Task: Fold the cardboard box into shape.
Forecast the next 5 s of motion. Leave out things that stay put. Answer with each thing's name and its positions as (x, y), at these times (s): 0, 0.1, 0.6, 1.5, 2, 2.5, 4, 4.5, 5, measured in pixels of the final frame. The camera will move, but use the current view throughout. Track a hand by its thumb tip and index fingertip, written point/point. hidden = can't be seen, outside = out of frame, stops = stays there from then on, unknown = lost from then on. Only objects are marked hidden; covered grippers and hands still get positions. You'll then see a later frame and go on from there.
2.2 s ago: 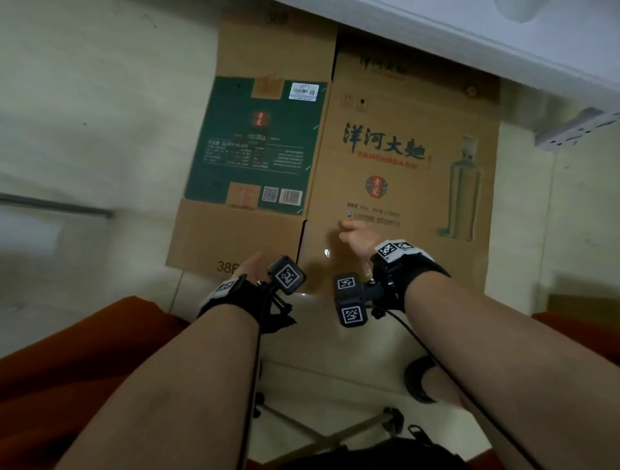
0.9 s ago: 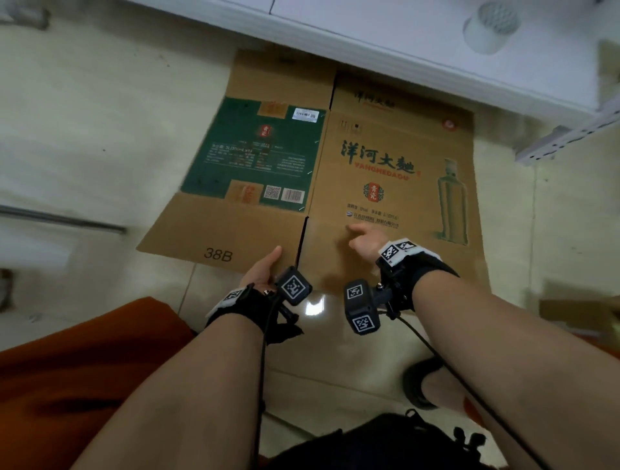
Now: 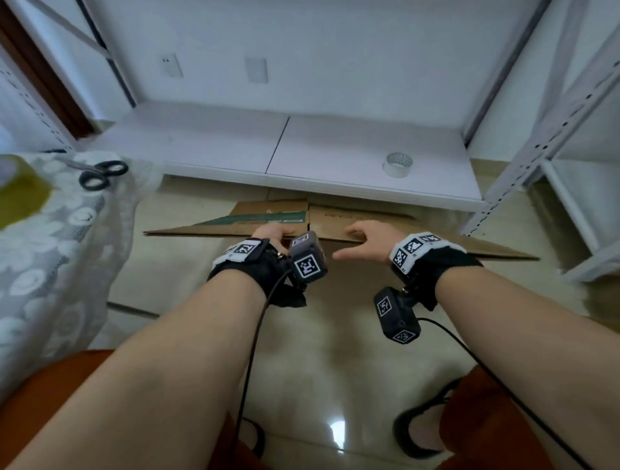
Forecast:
cardboard box: (329, 223) (337, 219) (357, 186) (372, 236) (372, 242) (373, 250) (342, 253) (339, 252) (339, 245)
left hand: (298, 231)/(301, 238) (308, 222)/(306, 228) (308, 162)/(309, 148) (370, 153)/(353, 152) unknown
right hand: (333, 255)/(345, 230) (357, 252)/(360, 221) (411, 175)/(406, 166) (368, 139)/(391, 129) unknown

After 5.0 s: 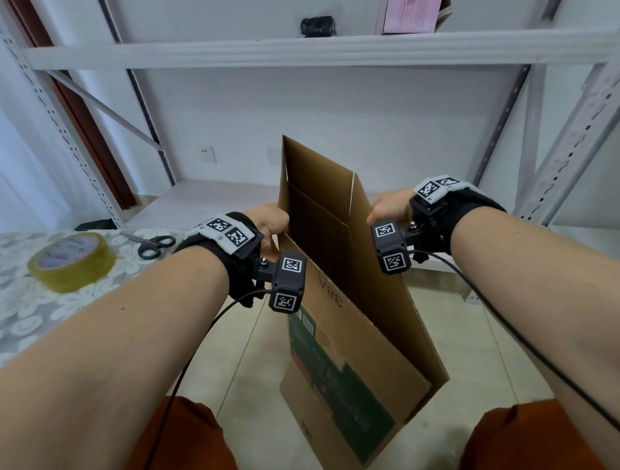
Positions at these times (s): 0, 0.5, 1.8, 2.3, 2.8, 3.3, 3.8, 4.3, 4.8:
cardboard box: (344, 305) (339, 306) (331, 304) (327, 301) (325, 304) (329, 300) (329, 304) (333, 312) (334, 321)
left hand: (286, 229)/(291, 224) (275, 229)/(280, 221) (242, 239)/(260, 230) (245, 241)/(250, 227) (274, 243)/(254, 257) (240, 258)/(257, 245) (246, 263)/(253, 261) (260, 285)/(260, 284) (260, 307)/(268, 297)
right hand: (366, 227)/(366, 223) (360, 233)/(369, 235) (379, 275)/(397, 278) (397, 240)/(407, 249) (397, 275)/(415, 281) (413, 248)/(414, 257) (405, 258)/(404, 262) (408, 272)/(411, 281) (409, 289)/(409, 294)

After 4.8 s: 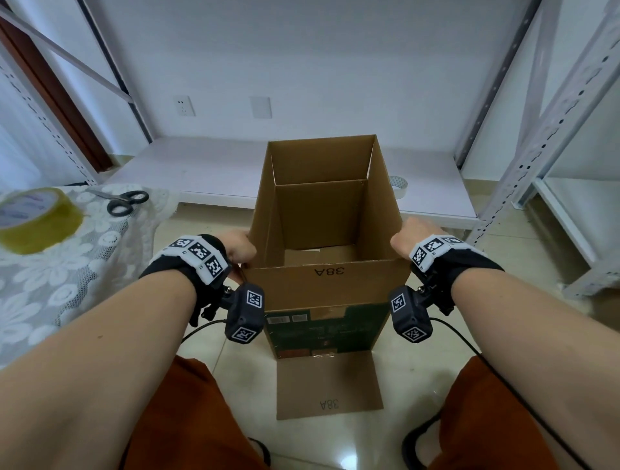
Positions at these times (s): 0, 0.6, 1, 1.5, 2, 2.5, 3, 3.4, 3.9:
cardboard box: (325, 276) (326, 276) (326, 276) (320, 269) (323, 236) (320, 232) (322, 236) (329, 235) (331, 238)
left hand: (247, 263)/(255, 254) (256, 263)/(261, 262) (262, 250)/(270, 247) (277, 199)/(264, 203) (275, 154)/(263, 147) (268, 151)/(277, 150) (276, 144)/(284, 132) (311, 153)/(310, 137) (333, 155)/(345, 148)
right hand: (403, 241)/(403, 246) (403, 244)/(409, 233) (395, 231)/(407, 217) (362, 196)/(381, 169) (301, 158)/(301, 136) (287, 158)/(280, 145) (299, 161)/(287, 140) (355, 142)/(356, 126) (372, 161)/(374, 156)

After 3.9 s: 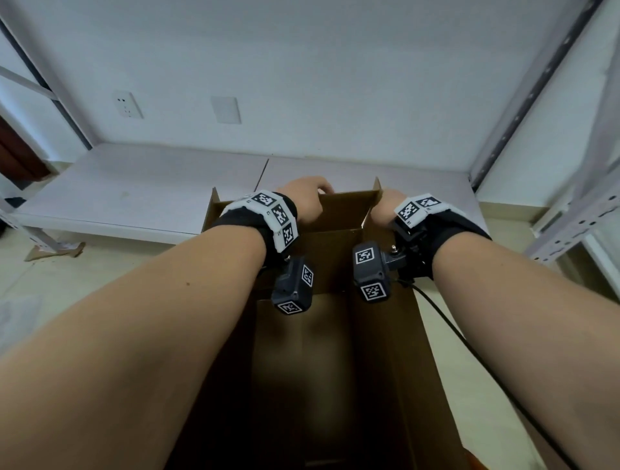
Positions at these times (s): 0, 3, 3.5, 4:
cardboard box: (310, 334) (292, 366) stops
left hand: (313, 208)/(332, 193) (197, 304)/(195, 302) (196, 301)/(206, 284) (198, 298)/(213, 290)
right hand: (372, 215)/(375, 203) (313, 279)/(318, 275) (268, 305)/(267, 273) (271, 305)/(265, 284)

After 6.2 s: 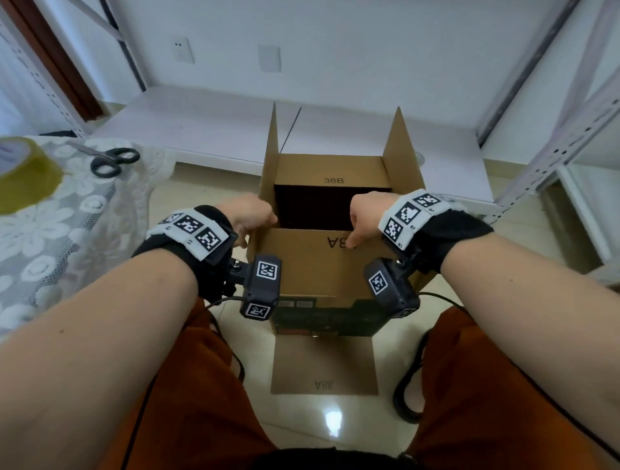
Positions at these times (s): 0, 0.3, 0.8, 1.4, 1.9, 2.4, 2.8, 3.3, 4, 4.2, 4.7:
cardboard box: (331, 247) (333, 250) (334, 246) (326, 242) (324, 238) (323, 238) (323, 237) (325, 236) (324, 235) stops
left hand: (276, 220)/(267, 220) (290, 207)/(267, 178) (295, 208)/(266, 178) (274, 200)/(259, 192) (272, 215)/(268, 227) (272, 209)/(271, 224) (272, 209)/(273, 222) (273, 211)/(274, 222) (273, 212)/(275, 219) (275, 212)/(273, 217) (277, 212)/(278, 216)
right hand: (346, 246)/(366, 235) (376, 234)/(371, 239) (354, 244)/(387, 241) (305, 252)/(286, 210) (300, 253)/(290, 207) (294, 255)/(290, 209) (291, 255)/(291, 212) (295, 257)/(283, 223) (294, 267)/(286, 236) (294, 264)/(286, 235) (299, 241)/(304, 181)

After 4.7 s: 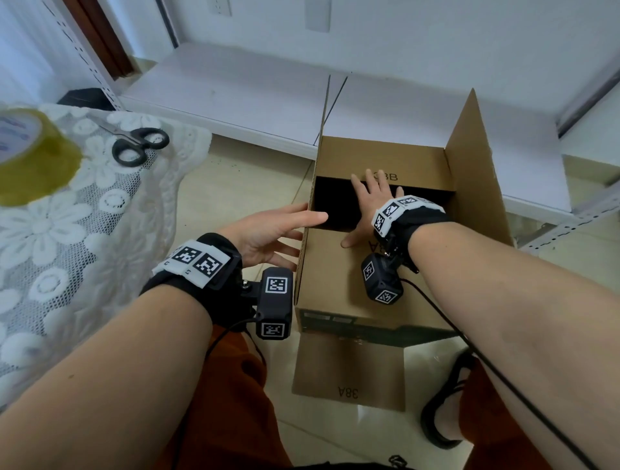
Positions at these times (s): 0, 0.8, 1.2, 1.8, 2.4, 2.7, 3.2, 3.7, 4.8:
cardboard box: (373, 242) (378, 238) (381, 237) (381, 237) (383, 234) (382, 234) (389, 236) (390, 236) (382, 232)
left hand: (328, 220)/(325, 220) (336, 224)/(331, 215) (353, 215)/(336, 175) (377, 233)/(347, 182) (365, 239)/(361, 198) (358, 243)/(365, 204) (409, 239)/(389, 221) (431, 189)/(402, 208) (388, 237)/(327, 188)
right hand: (342, 245)/(355, 175) (341, 243)/(354, 188) (347, 241)/(358, 187) (369, 207)/(363, 200) (379, 207)/(379, 215) (382, 216)/(381, 225) (450, 154)/(430, 140) (435, 194)/(464, 205) (393, 221)/(456, 204)

